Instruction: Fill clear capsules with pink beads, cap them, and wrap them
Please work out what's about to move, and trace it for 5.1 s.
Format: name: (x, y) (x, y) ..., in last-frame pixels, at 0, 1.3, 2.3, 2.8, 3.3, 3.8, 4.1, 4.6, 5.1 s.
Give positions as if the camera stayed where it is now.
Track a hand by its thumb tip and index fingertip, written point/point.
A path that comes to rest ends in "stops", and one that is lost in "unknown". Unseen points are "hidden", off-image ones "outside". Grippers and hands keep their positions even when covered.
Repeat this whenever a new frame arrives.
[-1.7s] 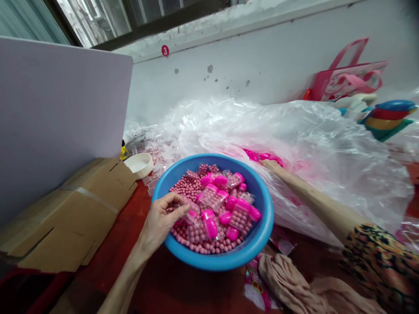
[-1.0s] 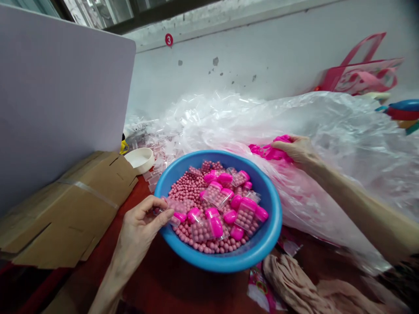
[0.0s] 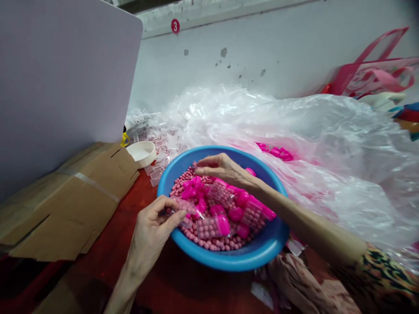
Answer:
clear capsule of pink beads: (184, 210) outside (254, 292) (244, 305) (257, 300) (253, 308) hidden hidden hidden
pink flip-top cap: hidden (301, 310) (280, 301) (270, 296) (284, 287) (262, 304) (258, 297) stops
left hand: (184, 210)/(181, 214) outside (245, 295)/(260, 276) (249, 301)/(258, 299) (262, 300)/(263, 299) (256, 294)/(264, 294) (252, 289)/(261, 292) (250, 290)/(259, 297) (254, 291)/(262, 296)
right hand: (198, 169)/(203, 171) (286, 279)/(275, 298) (286, 283)/(277, 274) (274, 279)/(275, 278) (298, 284)/(287, 278) (272, 299)/(268, 303) (268, 294)/(263, 304) (284, 307)/(267, 293) (275, 303)/(263, 302)

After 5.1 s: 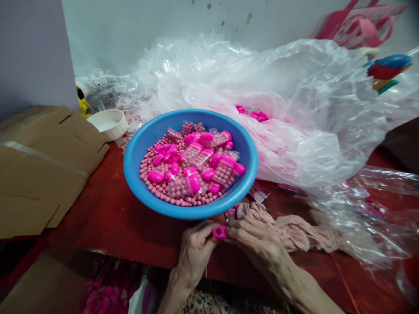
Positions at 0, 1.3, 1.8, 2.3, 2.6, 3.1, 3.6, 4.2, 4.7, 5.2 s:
clear capsule of pink beads: hidden hidden hidden hidden hidden hidden (225, 232) (238, 242) (231, 235) (225, 240)
pink flip-top cap: (220, 232) (219, 233) (220, 232) (219, 232) (220, 232) (219, 230) (239, 220) (237, 223) (252, 228) (233, 235)
clear capsule of pink beads: hidden hidden (198, 188) (196, 193) (195, 195) (194, 200) stops
left hand: (221, 232)/(227, 234) (182, 265)/(179, 249) (198, 192)/(204, 200) (200, 204)/(215, 211) (199, 205)/(216, 195) (206, 250)/(211, 241) (233, 238)/(233, 233) (263, 254)/(255, 246) (244, 242)/(244, 234) (239, 242)/(245, 234)
right hand: (232, 235)/(225, 237) (250, 249)/(223, 234) (247, 247)/(222, 231) (244, 244)/(222, 230) (241, 245)/(223, 231) (233, 240)/(222, 226) (245, 225)/(237, 217) (246, 231)/(240, 222) (255, 234)/(250, 220) (251, 241)/(236, 229)

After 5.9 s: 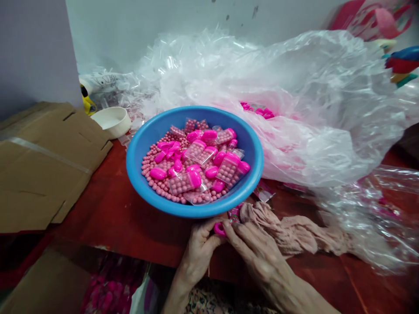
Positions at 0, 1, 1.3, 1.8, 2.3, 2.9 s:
left hand: (230, 232)/(235, 218) (225, 230)/(231, 216) (226, 232)/(234, 220) (227, 230)/(238, 222) (228, 229)/(239, 224) (231, 236)/(236, 232)
right hand: (243, 246)/(225, 221) (246, 252)/(227, 222) (244, 250)/(225, 224) (244, 248)/(225, 224) (241, 244)/(225, 224) (238, 244)/(221, 229)

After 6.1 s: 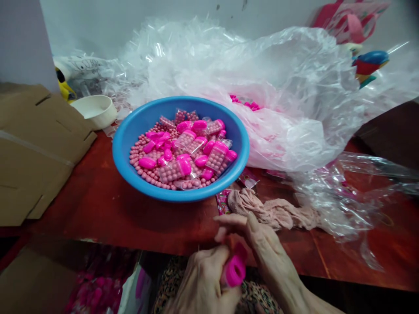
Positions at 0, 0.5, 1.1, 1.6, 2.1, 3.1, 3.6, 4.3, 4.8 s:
clear capsule of pink beads: (225, 274) (231, 268) (241, 279) (232, 270) (230, 268) (227, 263) (228, 259) (222, 233) (229, 242)
pink flip-top cap: (235, 270) (243, 267) (260, 279) (248, 272) (237, 280) (258, 246) (257, 234) (250, 234) (259, 246)
left hand: (229, 265)/(233, 262) (215, 254)/(231, 256) (240, 264)/(249, 264) (237, 267)/(245, 271) (235, 265)/(241, 261) (247, 264)/(237, 273) (237, 270)/(236, 253) (234, 240)/(234, 232) (229, 244)/(232, 235)
right hand: (244, 218)/(215, 223) (234, 228)/(225, 215) (262, 230)/(236, 220) (227, 230)/(213, 224) (225, 235)/(207, 223) (250, 243)/(248, 247) (255, 229)/(250, 227) (247, 228)/(246, 226) (255, 231)/(245, 231)

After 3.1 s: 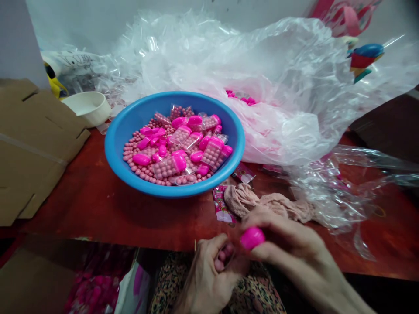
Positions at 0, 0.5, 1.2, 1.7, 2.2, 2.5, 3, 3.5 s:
clear capsule of pink beads: (223, 257) (224, 253) (218, 227) (225, 237) (220, 241) (217, 238) (201, 228) (208, 240)
pink flip-top cap: (252, 238) (252, 227) (245, 227) (254, 239) (264, 223) (271, 210) (258, 202) (238, 225)
left hand: (242, 257)/(233, 266) (233, 263)/(232, 247) (230, 234)/(230, 226) (225, 238)/(228, 230) (209, 239)/(219, 227) (229, 240)/(227, 224) (213, 230)/(210, 217) (222, 258)/(222, 229)
right hand: (244, 235)/(242, 240) (250, 222)/(245, 221) (242, 222)/(241, 220) (250, 225)/(241, 225) (227, 239)/(223, 254) (230, 202)/(225, 209) (251, 179)/(234, 173) (235, 204)/(227, 214)

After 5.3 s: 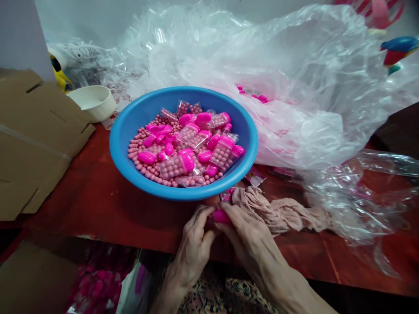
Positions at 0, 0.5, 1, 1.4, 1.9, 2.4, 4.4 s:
pink flip-top cap: (221, 216) (213, 230) (213, 229) (203, 223) (203, 223) (202, 222) (243, 272)
left hand: (209, 228)/(218, 210) (202, 231)/(216, 226) (209, 228)/(219, 223) (194, 222)/(206, 208) (198, 222)/(207, 213) (199, 218)/(206, 202) (228, 238)/(241, 226)

